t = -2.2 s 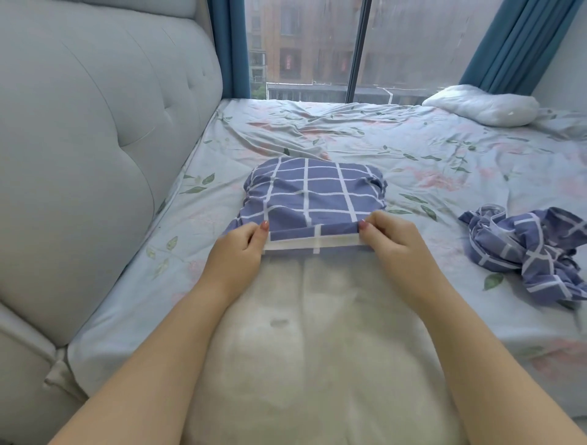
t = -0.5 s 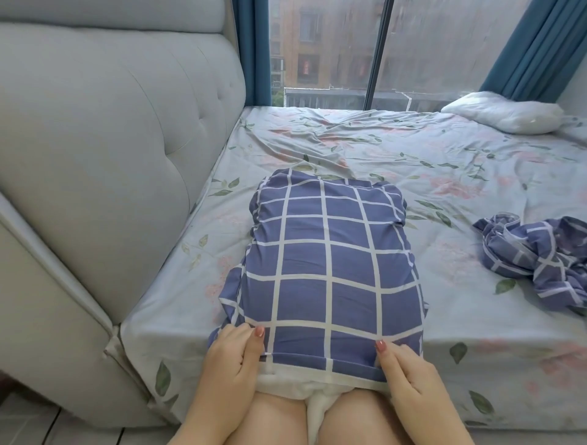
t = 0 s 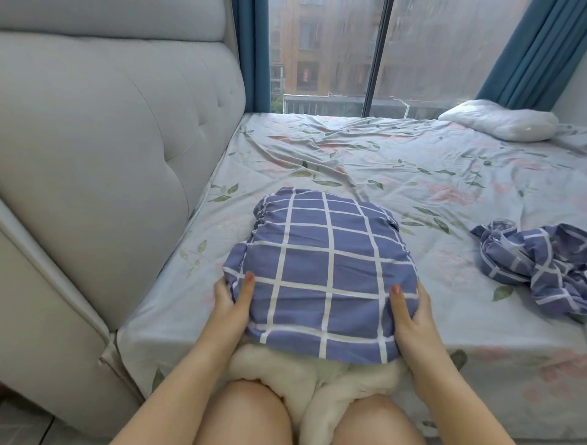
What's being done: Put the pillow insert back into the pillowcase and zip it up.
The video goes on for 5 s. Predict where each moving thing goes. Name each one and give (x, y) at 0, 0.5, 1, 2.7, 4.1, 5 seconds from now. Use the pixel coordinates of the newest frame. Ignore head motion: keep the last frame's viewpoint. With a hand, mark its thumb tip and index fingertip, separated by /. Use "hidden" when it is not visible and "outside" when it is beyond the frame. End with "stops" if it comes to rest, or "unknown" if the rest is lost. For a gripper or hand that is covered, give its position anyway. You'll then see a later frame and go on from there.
white pillow insert: (316, 376) (318, 313) (285, 325) (319, 329) (268, 288) (274, 280)
purple checked pillowcase: (326, 271) (315, 197) (297, 210) (293, 221) (315, 212) (323, 210)
left hand: (255, 271)/(245, 269) (241, 194)/(247, 192) (217, 232)/(245, 253) (237, 236)/(243, 244) (349, 285)/(350, 262) (362, 259)/(362, 260)
right hand: (393, 280)/(405, 276) (394, 195)/(381, 205) (266, 274)/(254, 256) (266, 254)/(299, 283) (393, 242)/(379, 257) (371, 261)/(369, 267)

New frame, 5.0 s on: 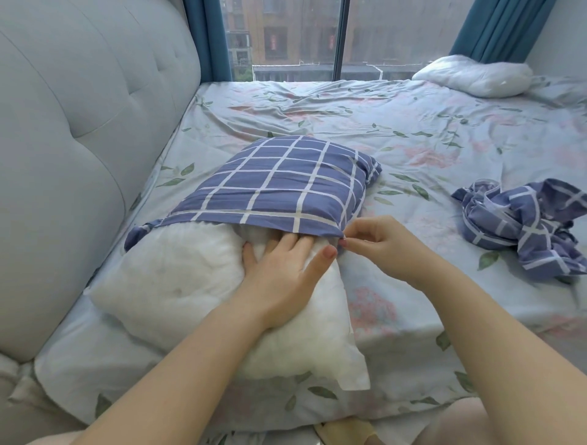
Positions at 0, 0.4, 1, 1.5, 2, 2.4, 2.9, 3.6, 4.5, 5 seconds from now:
white pillow insert: (220, 280) (219, 273) (208, 267) (212, 287) (247, 324) (281, 269) (282, 301) (329, 280) (322, 278) (309, 293)
purple checked pillowcase: (280, 185) (278, 178) (283, 185) (285, 205) (291, 207) (276, 165) (271, 186) (273, 193) stops
left hand: (327, 243)/(332, 241) (306, 212)/(328, 203) (280, 180)/(278, 172) (349, 255)/(343, 296) (194, 189)/(191, 214) (193, 161)/(195, 170) (206, 204)/(221, 222) (178, 210)/(229, 227) (188, 196)/(225, 210) (189, 204)/(241, 227)
right hand: (342, 242)/(341, 248) (332, 224)/(336, 235) (303, 244)/(326, 257) (371, 217)/(382, 236) (296, 244)/(322, 250) (319, 193)/(335, 165) (262, 231)/(264, 221) (200, 284)/(223, 245) (172, 321)/(183, 292) (355, 202)/(364, 201)

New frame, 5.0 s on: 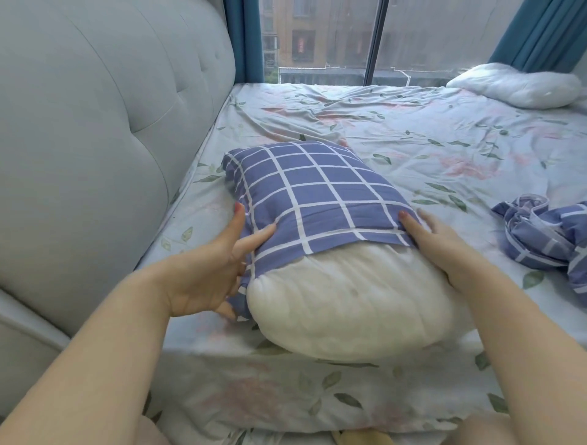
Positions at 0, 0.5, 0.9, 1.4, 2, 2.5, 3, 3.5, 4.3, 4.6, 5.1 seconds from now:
white pillow insert: (349, 298) (288, 263) (277, 282) (272, 275) (260, 271) (254, 262) (261, 271) (283, 317) (272, 311) (288, 297) (319, 278)
purple checked pillowcase: (316, 197) (343, 160) (358, 198) (363, 203) (361, 195) (380, 199) (380, 217) (369, 217) (372, 227) (376, 212) (393, 194)
left hand: (244, 202)/(286, 227) (186, 130)/(233, 144) (335, 273)/(325, 278) (349, 291)/(354, 303) (335, 260)/(353, 243) (324, 184)/(347, 204) (355, 226)/(355, 238) (266, 232)/(278, 267) (209, 186)/(252, 199) (194, 195)/(216, 210) (227, 196)/(266, 200)
right hand: (398, 210)/(404, 209) (372, 202)/(372, 175) (388, 241)/(372, 236) (357, 297)/(372, 298) (367, 253)/(373, 272) (341, 239)/(369, 264) (332, 275)/(366, 319) (319, 289)/(305, 273) (244, 287)/(247, 227) (273, 248)/(291, 239) (302, 231)/(311, 216)

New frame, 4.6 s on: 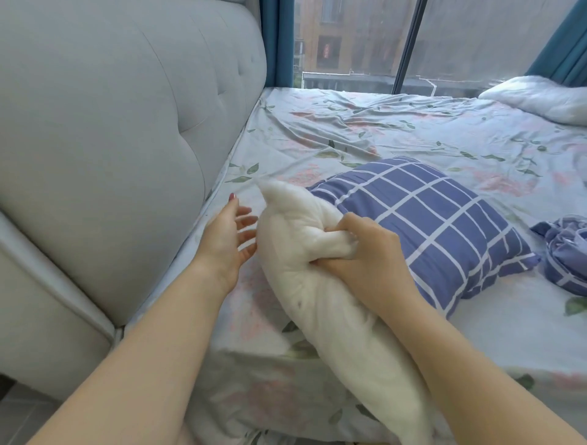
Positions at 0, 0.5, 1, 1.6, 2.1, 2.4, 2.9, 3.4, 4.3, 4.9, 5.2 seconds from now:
white pillow insert: (326, 303) (360, 287) (386, 275) (407, 269) (420, 265) (411, 262) (422, 267) (424, 267) (414, 263) (391, 270) (369, 274)
purple checked pillowcase: (422, 225) (439, 207) (444, 197) (480, 206) (497, 210) (481, 198) (495, 205) (312, 238) (312, 239) (465, 204) (455, 216)
left hand: (236, 196)/(255, 212) (265, 198)/(301, 204) (291, 210)/(305, 210) (302, 173)/(324, 173) (325, 189)/(330, 198) (304, 187)/(318, 197) (286, 191)/(305, 201) (296, 193)/(312, 203) (292, 204)/(299, 208) (286, 156)/(322, 156) (265, 165)/(298, 166)
right hand: (313, 254)/(331, 246) (346, 239)/(354, 225) (389, 222)/(379, 216) unknown

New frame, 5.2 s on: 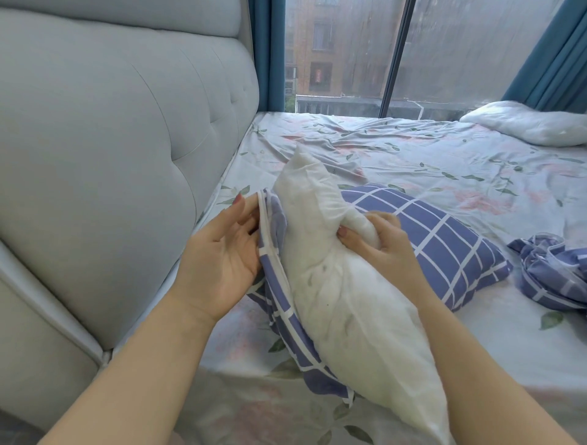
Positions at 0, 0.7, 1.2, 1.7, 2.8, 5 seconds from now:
white pillow insert: (349, 294) (290, 334) (270, 324) (265, 344) (275, 259) (259, 256)
purple checked pillowcase: (422, 239) (375, 253) (377, 254) (355, 257) (384, 260) (369, 261)
left hand: (248, 195)/(280, 193) (238, 201)/(267, 220) (199, 211)/(246, 242) (228, 209)/(256, 240) (230, 224)/(243, 217) (301, 331)/(293, 350)
right hand: (334, 230)/(340, 219) (267, 253)/(247, 265) (297, 210)/(246, 243) (245, 219)/(204, 252) (288, 286)/(296, 259) (280, 260)/(275, 307)

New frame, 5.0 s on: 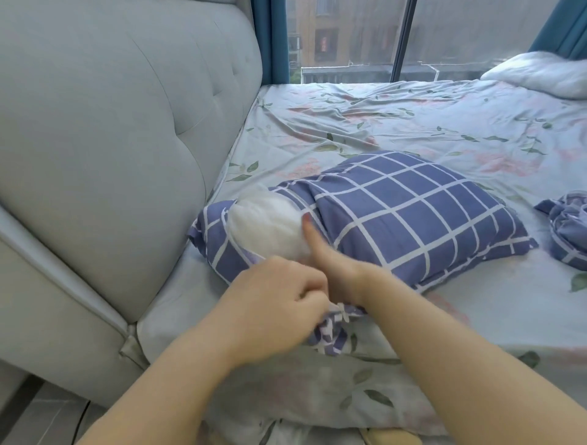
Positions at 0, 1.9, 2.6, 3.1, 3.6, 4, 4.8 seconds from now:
white pillow insert: (271, 228) (292, 240) (298, 266) (327, 264) (336, 285) (337, 237) (340, 266)
purple checked pillowcase: (385, 225) (372, 224) (371, 238) (361, 240) (357, 239) (367, 218) (364, 234)
left hand: (317, 296)/(310, 315) (259, 206)/(257, 232) (264, 215)/(238, 203) (318, 222)/(306, 196) (320, 242)/(308, 223) (323, 208)/(309, 195) (327, 228)/(318, 214)
right hand: (292, 229)/(290, 279) (289, 204)/(266, 277) (325, 236)/(307, 218) (334, 235)/(323, 212) (344, 246)/(323, 234) (338, 216)/(328, 199) (344, 235)/(333, 219)

